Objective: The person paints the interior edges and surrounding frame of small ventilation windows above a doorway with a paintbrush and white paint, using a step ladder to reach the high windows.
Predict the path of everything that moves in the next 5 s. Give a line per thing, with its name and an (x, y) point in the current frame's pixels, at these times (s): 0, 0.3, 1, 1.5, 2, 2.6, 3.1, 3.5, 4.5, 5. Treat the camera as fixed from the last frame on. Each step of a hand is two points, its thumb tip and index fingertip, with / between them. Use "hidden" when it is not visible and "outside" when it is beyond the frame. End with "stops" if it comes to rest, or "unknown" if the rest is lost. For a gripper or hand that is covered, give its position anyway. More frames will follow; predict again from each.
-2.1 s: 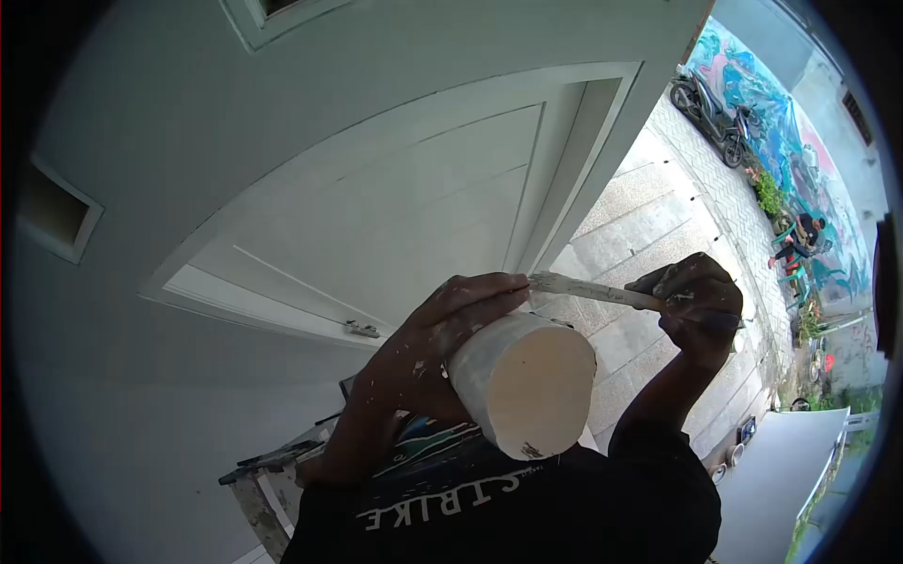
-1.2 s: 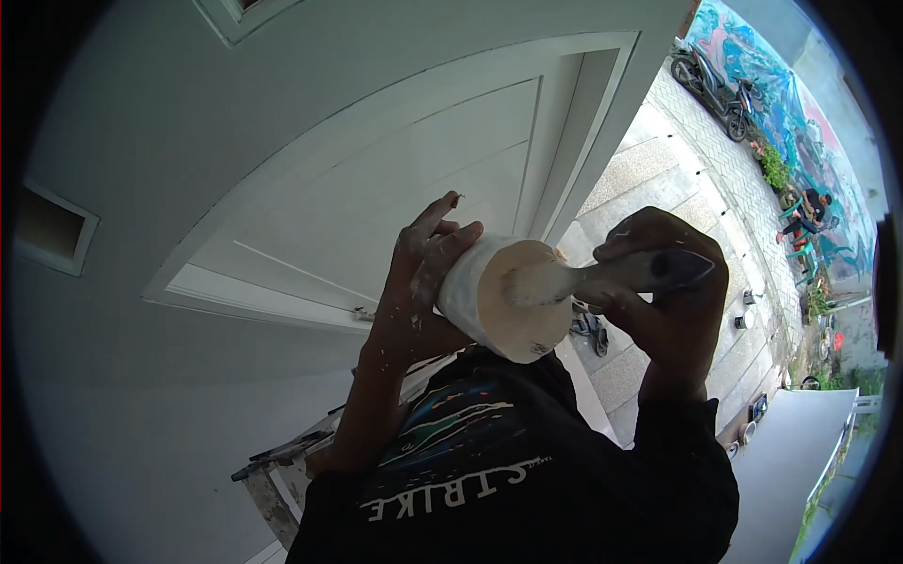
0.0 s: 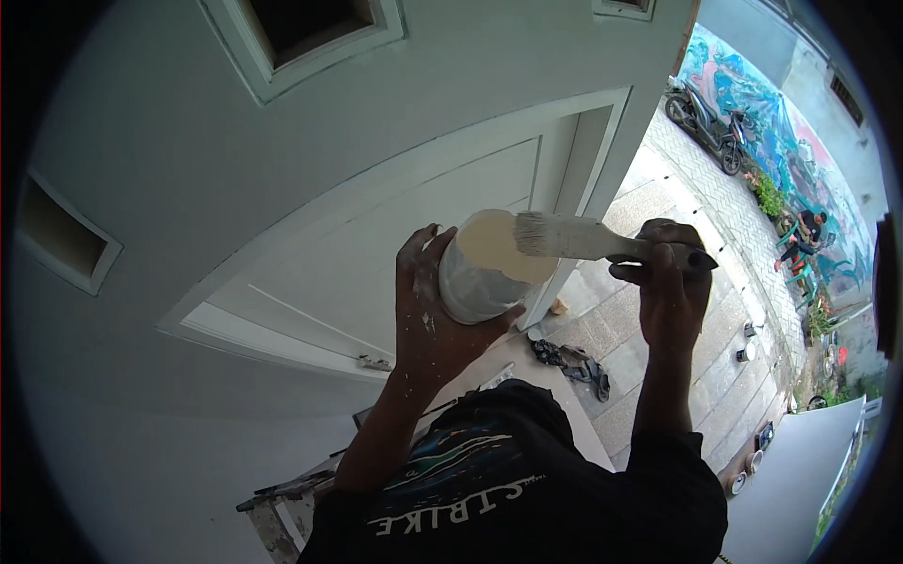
white plastic paint cup: (494, 265) (528, 243) (460, 264) (453, 258) (458, 256) (458, 264) (460, 266) (458, 271) (478, 269) (468, 274)
paintbrush: (607, 244) (618, 215) (704, 8) outside outside outside (683, 4) (678, 5) (687, 24) (680, 16)
left hand: (516, 311)/(449, 229) (550, 292)/(482, 202) (507, 317)/(426, 234) (497, 309)/(420, 232) (502, 308)/(426, 231) (503, 313)/(427, 237) (503, 315)/(427, 239) (503, 319)/(428, 245) (519, 320)/(443, 242) (510, 323)/(433, 249)
right hand: (660, 244)/(647, 230) (660, 238)/(645, 221) (721, 21)/(719, 17) (707, 4)/(708, 2) outside outside outside/(692, 1) (682, 8)/(689, 10) (693, 21)/(693, 24) (684, 14)/(684, 12)

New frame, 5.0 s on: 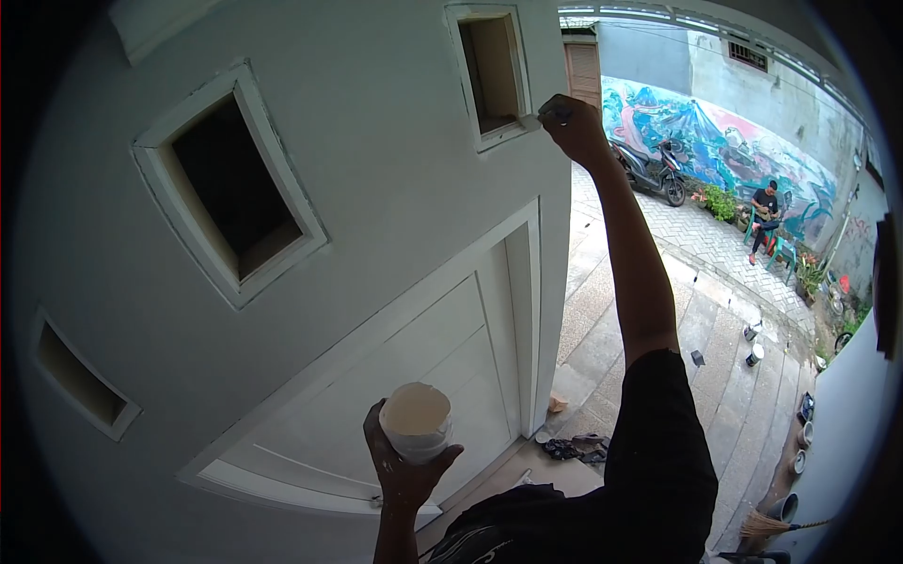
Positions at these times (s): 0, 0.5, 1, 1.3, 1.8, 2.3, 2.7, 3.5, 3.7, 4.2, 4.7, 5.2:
white plastic paint cup: (416, 420) (415, 425) (410, 425) (411, 424) (413, 421) (424, 413) (433, 411) (426, 418) (425, 418) (421, 418) (419, 417) (412, 415)
paintbrush: (542, 120) (542, 120) (542, 118) (539, 118) (551, 123) (519, 144) (523, 148) (534, 135) (528, 138) (561, 126) (553, 53) (539, 39)
left hand: (461, 449)/(385, 407) (458, 454)/(383, 408) (455, 456)/(377, 411) (455, 455)/(378, 409) (460, 452)/(384, 406) (467, 445)/(393, 397) (476, 444)/(401, 395) (472, 449)/(395, 402) (471, 450)/(394, 401) (468, 448)/(392, 403) (465, 445)/(390, 400) (458, 444)/(383, 399)
right hand: (544, 117)/(544, 114) (541, 115)/(539, 110) (540, 115)/(540, 112) (538, 116)/(536, 113) (549, 122)/(546, 123) (528, 147)/(527, 144) (527, 147)/(529, 147) (541, 132)/(539, 131) (544, 134)/(541, 134) (568, 125)/(566, 124) (562, 49)/(563, 49) (545, 33)/(547, 40)

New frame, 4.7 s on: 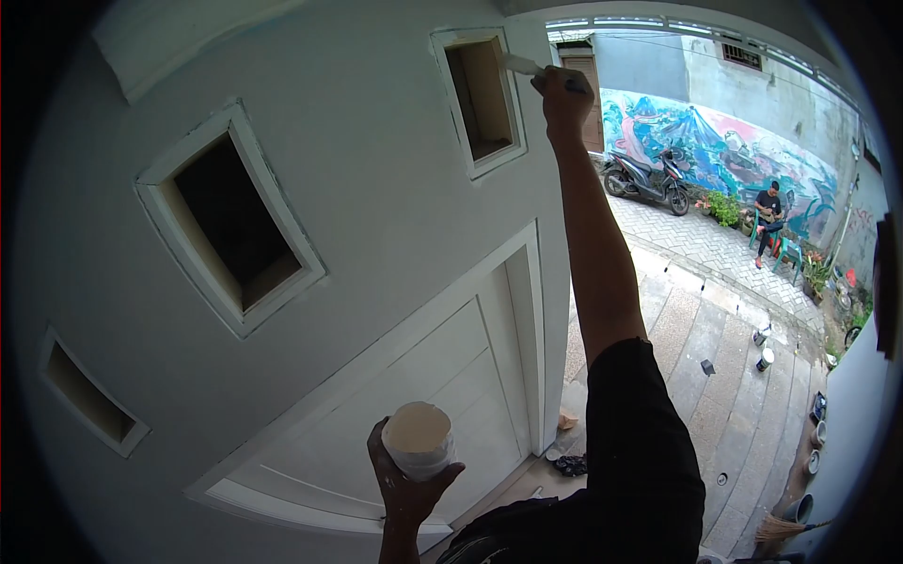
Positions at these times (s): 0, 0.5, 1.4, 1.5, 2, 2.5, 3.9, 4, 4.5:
paintbrush: (540, 73) (526, 60) (523, 56) (527, 57) (530, 36) (514, 44) (480, 37) (492, 38) (477, 45)
left hand: (463, 467)/(390, 424) (456, 466)/(383, 423) (451, 479)/(375, 436) (449, 480)/(375, 438) (452, 480)/(378, 435) (451, 479)/(379, 436) (449, 476)/(376, 433) (452, 475)/(381, 430) (450, 477)/(376, 436)
right hand: (549, 68)/(549, 68) (532, 54)/(534, 60) (523, 46)/(533, 50) (524, 50)/(536, 55) (540, 29)/(543, 33) (513, 38)/(521, 41) (492, 34)/(486, 32) (505, 35)/(501, 32) (479, 46)/(485, 46)

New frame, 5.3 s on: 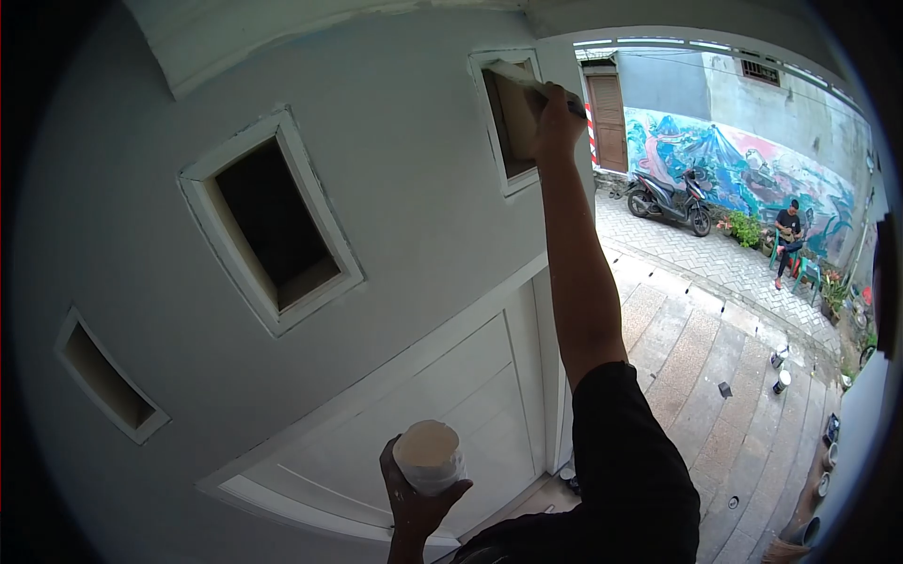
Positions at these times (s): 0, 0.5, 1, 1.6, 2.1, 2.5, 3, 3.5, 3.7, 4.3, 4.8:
white plastic paint cup: (427, 455) (447, 445) (446, 446) (454, 443) (456, 444) (456, 445) (461, 438) (452, 438) (440, 444) (429, 445) (413, 451)
paintbrush: (533, 86) (525, 80) (558, 80) (543, 76) (531, 78) (525, 80) (538, 79) (522, 71) (538, 88) (530, 77) (549, 80)
left hand: (471, 484)/(403, 442) (488, 477)/(421, 429) (484, 477)/(419, 431) (491, 476)/(427, 428) (495, 476)/(430, 427) (494, 476)/(430, 430) (500, 469)/(434, 423) (494, 468)/(425, 423) (482, 474)/(411, 430) (472, 474)/(403, 431) (458, 476)/(388, 439)
right hand: (544, 80)/(544, 82) (533, 74)/(534, 75) (571, 78)/(567, 76) (555, 70)/(554, 69) (535, 73)/(533, 76) (527, 79)/(526, 83) (542, 78)/(539, 75) (524, 74)/(527, 74) (539, 90)/(540, 91) (534, 71)/(532, 73) (548, 74)/(554, 72)

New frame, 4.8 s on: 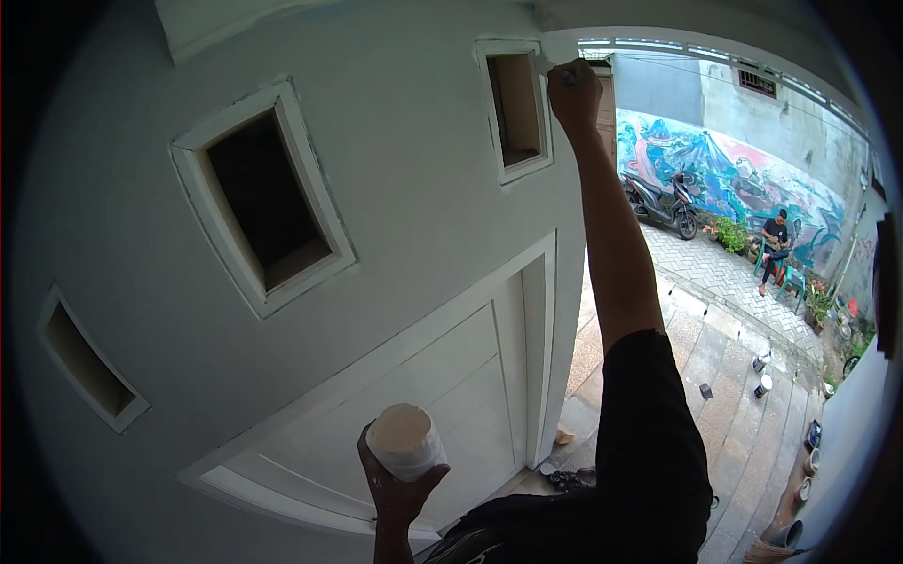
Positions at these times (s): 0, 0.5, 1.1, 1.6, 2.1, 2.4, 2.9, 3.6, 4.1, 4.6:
white plastic paint cup: (404, 441) (418, 440) (413, 451) (451, 440) (498, 475) (510, 516) (509, 529) (501, 524) (495, 516) (506, 523)
paintbrush: (556, 72) (571, 81) (566, 124) (591, 385) (617, 386) (536, 393) (517, 397) (616, 384) (668, 387) (699, 392)
left hand: (450, 468)/(377, 429) (462, 471)/(392, 425) (454, 478)/(387, 440) (491, 476)/(425, 418) (509, 485)/(471, 434) (504, 490)/(504, 463) (497, 504)/(503, 478) (494, 486)/(501, 473) (491, 495)/(499, 467) (513, 494)/(510, 450)
right hand: (555, 66)/(561, 65) (575, 79)/(575, 81) (566, 115)/(570, 117) (611, 365)/(595, 367) (668, 407)/(641, 387) (522, 446)/(540, 404) (505, 443)/(519, 403) (607, 416)/(614, 394) (654, 423)/(664, 394) (692, 426)/(703, 391)

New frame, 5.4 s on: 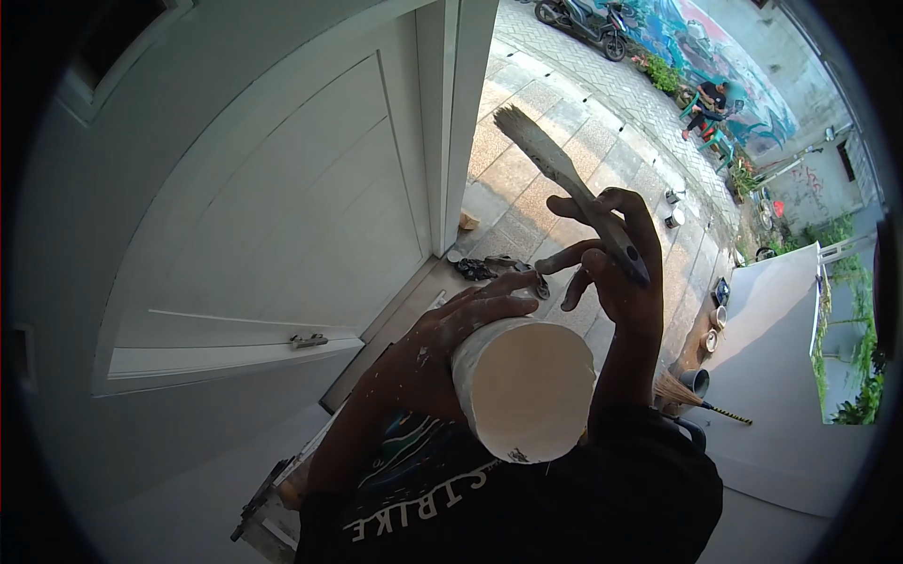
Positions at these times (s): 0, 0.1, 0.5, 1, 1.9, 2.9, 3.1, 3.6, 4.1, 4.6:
white plastic paint cup: (523, 389) (523, 389) (522, 367) (522, 363) (444, 290) (433, 199) (435, 172) (401, 118) (352, 173) (325, 175)
paintbrush: (574, 188) (572, 187) (576, 179) (568, 179) (498, 302) (536, 171) (539, 144) (531, 14) outside hidden
left hand: (511, 396)/(528, 317) (508, 407)/(528, 314) (507, 408)/(522, 293) (501, 409)/(524, 294) (459, 310)/(422, 232) (460, 248)/(387, 168) (473, 227)/(387, 139) (446, 172)/(357, 94) (408, 221)/(316, 154) (382, 219)/(293, 161)
right hand: (585, 251)/(596, 194) (581, 248)/(594, 190) (586, 230)/(592, 178) (582, 211)/(579, 181) (502, 330)/(490, 293) (575, 179)/(562, 164) (615, 133)/(581, 127) (590, 35)/(556, 17) outside unknown

